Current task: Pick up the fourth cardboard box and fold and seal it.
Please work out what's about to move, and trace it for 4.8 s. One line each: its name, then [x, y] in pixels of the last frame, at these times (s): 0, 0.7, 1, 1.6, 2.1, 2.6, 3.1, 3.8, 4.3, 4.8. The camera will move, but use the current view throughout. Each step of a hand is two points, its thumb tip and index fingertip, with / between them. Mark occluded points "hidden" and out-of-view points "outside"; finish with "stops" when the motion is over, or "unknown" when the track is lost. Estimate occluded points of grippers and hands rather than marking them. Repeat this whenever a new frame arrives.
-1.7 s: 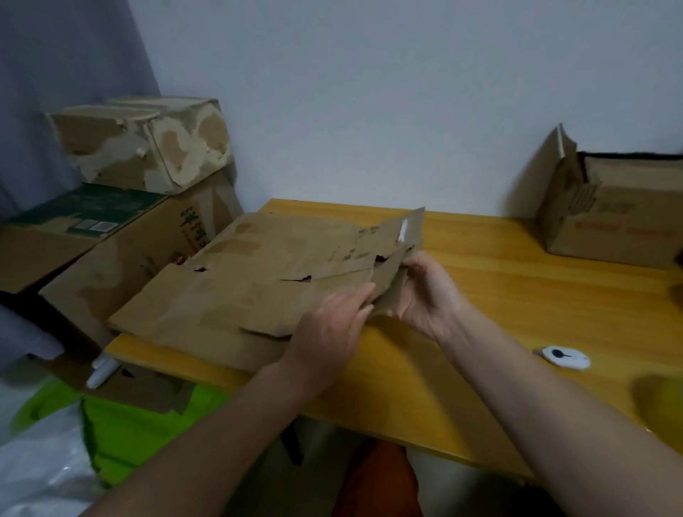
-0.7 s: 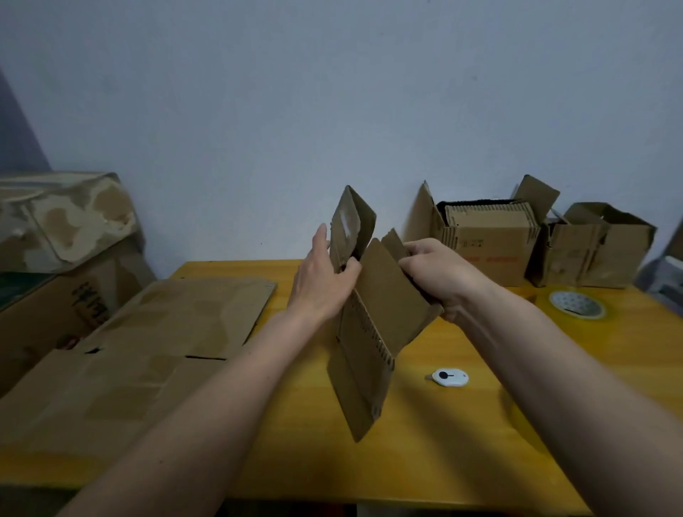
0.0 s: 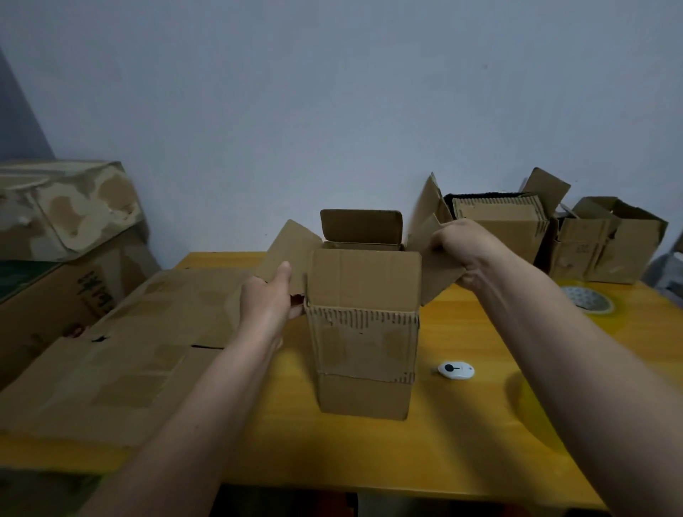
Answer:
small cardboard box: [363, 314] [369, 336] [374, 342] [373, 352] [376, 354] [375, 354] [377, 352] [384, 358] [400, 366] [406, 356]
left hand: [284, 262]/[272, 277] [299, 308]/[261, 283] [314, 325]/[323, 274] [347, 316]/[326, 278] [347, 322]/[331, 285] [344, 325]/[312, 283] [376, 350]/[352, 293] [390, 406]/[370, 332] [418, 390]/[401, 318] [440, 362]/[399, 309]
right hand: [436, 250]/[423, 242] [431, 281]/[427, 279] [426, 292]/[441, 269] [407, 307]/[406, 299] [377, 312]/[399, 238] [373, 329]/[381, 293] [384, 315]/[390, 288] [395, 316]/[388, 311] [410, 304]/[423, 282] [434, 314]/[434, 289]

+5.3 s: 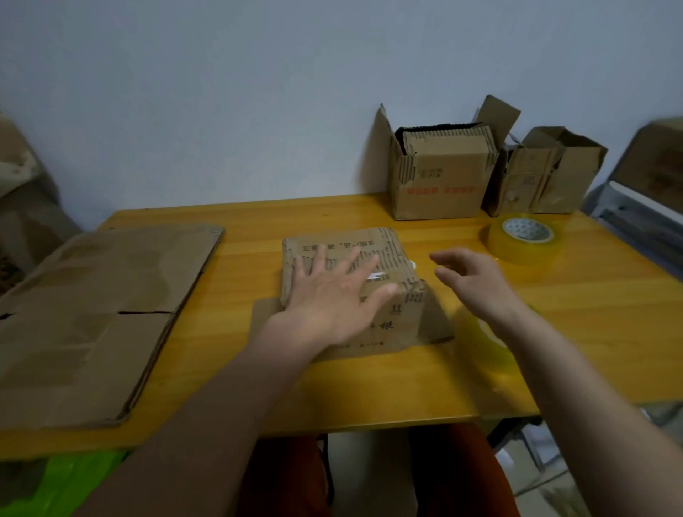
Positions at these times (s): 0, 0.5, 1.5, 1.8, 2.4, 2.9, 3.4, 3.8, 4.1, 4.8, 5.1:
yellow tape roll with green core: [491, 339] [512, 327] [364, 207] [351, 192] [336, 211] [322, 218] [317, 219] [319, 217] [328, 217] [373, 214] [382, 207]
left hand: [398, 285]/[380, 249] [390, 277]/[382, 244] [330, 232]/[330, 239] [316, 225]/[322, 235] [264, 244]/[273, 249] [249, 255]/[261, 254] [289, 274]/[300, 291] [349, 276]/[303, 229] [351, 291]/[303, 234] [364, 296]/[313, 230] [365, 295]/[313, 229]
right hand: [433, 267]/[430, 252] [494, 343]/[490, 321] [399, 235]/[406, 167] [385, 213]/[397, 170] [392, 221]/[408, 178] [384, 213]/[381, 189] [379, 221]/[382, 178] [371, 222]/[387, 183] [380, 216]/[387, 172] [404, 212]/[408, 196] [422, 205]/[419, 177]

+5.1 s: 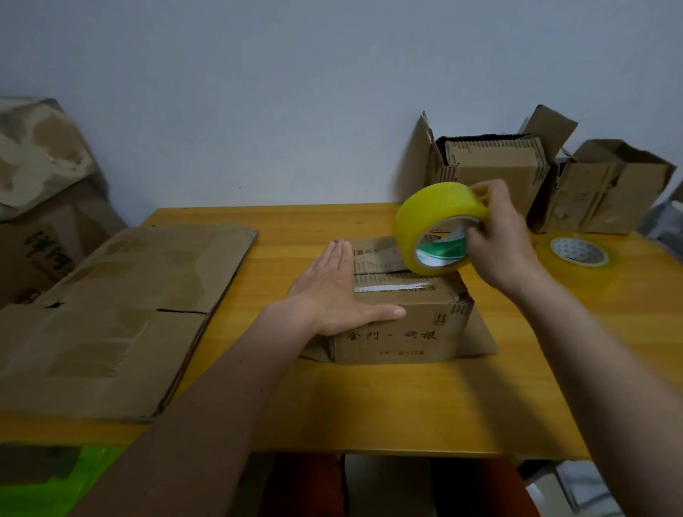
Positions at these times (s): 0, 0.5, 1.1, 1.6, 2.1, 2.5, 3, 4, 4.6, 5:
small cardboard box: [395, 304] [395, 301] [386, 303] [370, 308] [351, 298] [349, 292] [345, 293] [344, 283] [351, 272] [350, 274]
yellow tape roll with green core: [440, 229] [493, 246] [485, 280] [475, 298] [428, 327] [406, 343] [385, 341] [366, 357] [366, 349] [366, 355]
small white box cutter: hidden hidden hidden hidden [434, 284] [434, 284] [434, 284] [434, 284] [438, 279] [370, 277]
left hand: [403, 313]/[350, 240] [407, 313]/[352, 240] [394, 318]/[354, 245] [346, 260]/[321, 243] [310, 233]/[314, 234] [312, 228]/[317, 241] [363, 252]/[346, 224] [368, 305]/[363, 241] [372, 301]/[370, 235] [371, 302]/[365, 243]
right hand: [468, 221]/[467, 192] [529, 243]/[515, 204] [504, 282]/[507, 258] [464, 293]/[481, 276] [439, 320]/[426, 305] [412, 336]/[390, 318] [386, 333]/[370, 323] [381, 313]/[381, 353] [433, 285]/[432, 278] [371, 287]/[366, 271]

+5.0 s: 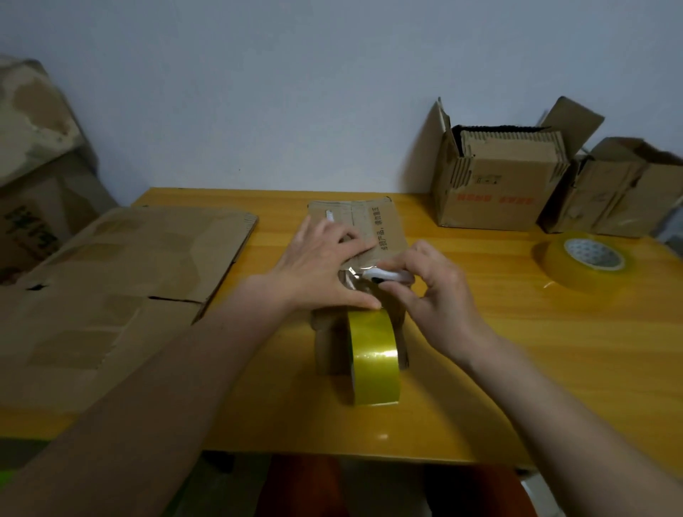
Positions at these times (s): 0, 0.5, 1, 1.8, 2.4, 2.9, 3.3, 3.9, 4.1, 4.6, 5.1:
small cardboard box: [360, 269] [354, 269] [359, 270] [361, 271] [361, 269] [358, 266] [358, 266] [355, 268] [360, 267] [366, 269] [371, 277]
yellow tape roll with green core: [374, 356] [373, 357] [372, 356] [373, 359] [376, 379] [379, 377] [340, 364] [250, 247] [284, 244] stops
small white box cutter: [386, 275] [364, 282] [408, 284] hidden hidden hidden [434, 322] stops
left hand: [382, 301]/[375, 236] [375, 305]/[369, 245] [374, 305]/[368, 245] [371, 268]/[369, 245] [387, 265]/[368, 242] [371, 312]/[354, 292] [333, 310]/[341, 312] [300, 226]/[260, 223] [346, 235]/[279, 218] [347, 242]/[286, 214] [346, 244]/[287, 213]
right hand: [383, 285]/[378, 267] [369, 293]/[362, 276] [410, 299]/[398, 284] [365, 302]/[371, 313] [367, 324]/[372, 331] [375, 320]/[374, 323] [362, 302]/[351, 329] [353, 267]/[351, 253] [359, 259]/[355, 249] [351, 224]/[347, 210] [337, 196]/[351, 213]

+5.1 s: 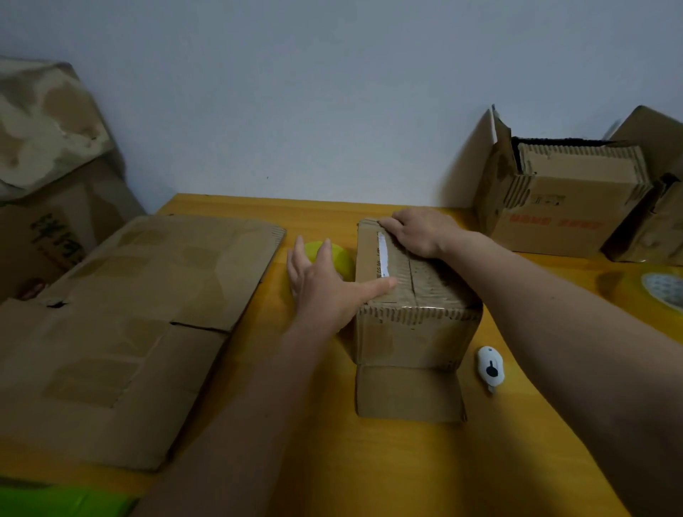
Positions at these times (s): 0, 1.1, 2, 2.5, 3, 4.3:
small cardboard box: [414, 309] [416, 332] stops
yellow tape roll with green core: [322, 269] [398, 325] [457, 345] [491, 353] [546, 380] [497, 368]
left hand: [392, 275]/[323, 234] [296, 293]/[304, 260] [356, 308]/[379, 303] [387, 318]/[389, 317] [357, 315]/[358, 314] [333, 293]/[299, 288]
right hand: [379, 217]/[392, 235] [417, 339]/[446, 277] [477, 357]/[507, 312] [510, 361]/[546, 304] [575, 382]/[570, 302] [484, 354]/[463, 293]

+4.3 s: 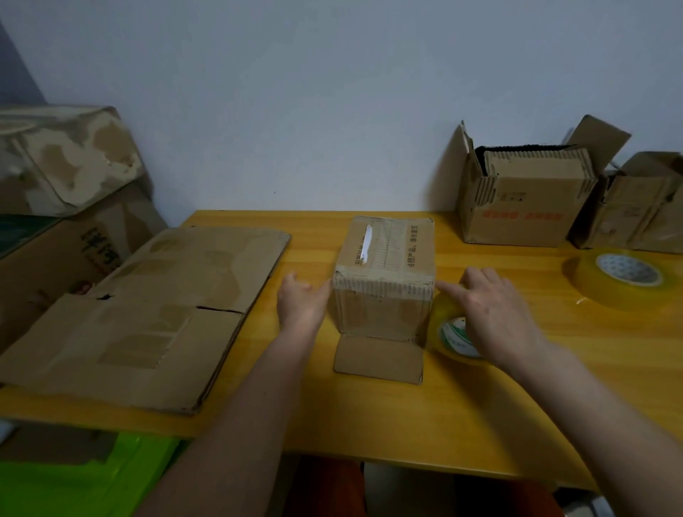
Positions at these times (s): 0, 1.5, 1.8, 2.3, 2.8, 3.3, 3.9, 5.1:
small cardboard box: [385, 288] [449, 273] [438, 274] [438, 274] [438, 274] [438, 274] [434, 269] [390, 291]
yellow tape roll with green core: [461, 327] [375, 341] [393, 336] [404, 355] [403, 354] [403, 355] [397, 347] [317, 303]
small white box cutter: hidden [409, 267] [405, 263] [401, 264] [402, 291] [450, 343] stops
left hand: [328, 275]/[301, 274] [396, 287]/[358, 259] [400, 317]/[389, 303] [395, 308]/[386, 295] [390, 309]/[384, 284] [390, 308]/[386, 285] [371, 311]/[372, 300] [345, 276]/[326, 255]
right hand: [451, 317]/[432, 269] [398, 262]/[404, 267] [397, 258]/[404, 263] [392, 264]/[401, 264] [401, 297]/[392, 282] [446, 345]/[452, 332] [395, 274]/[381, 251] [347, 283]/[376, 262]

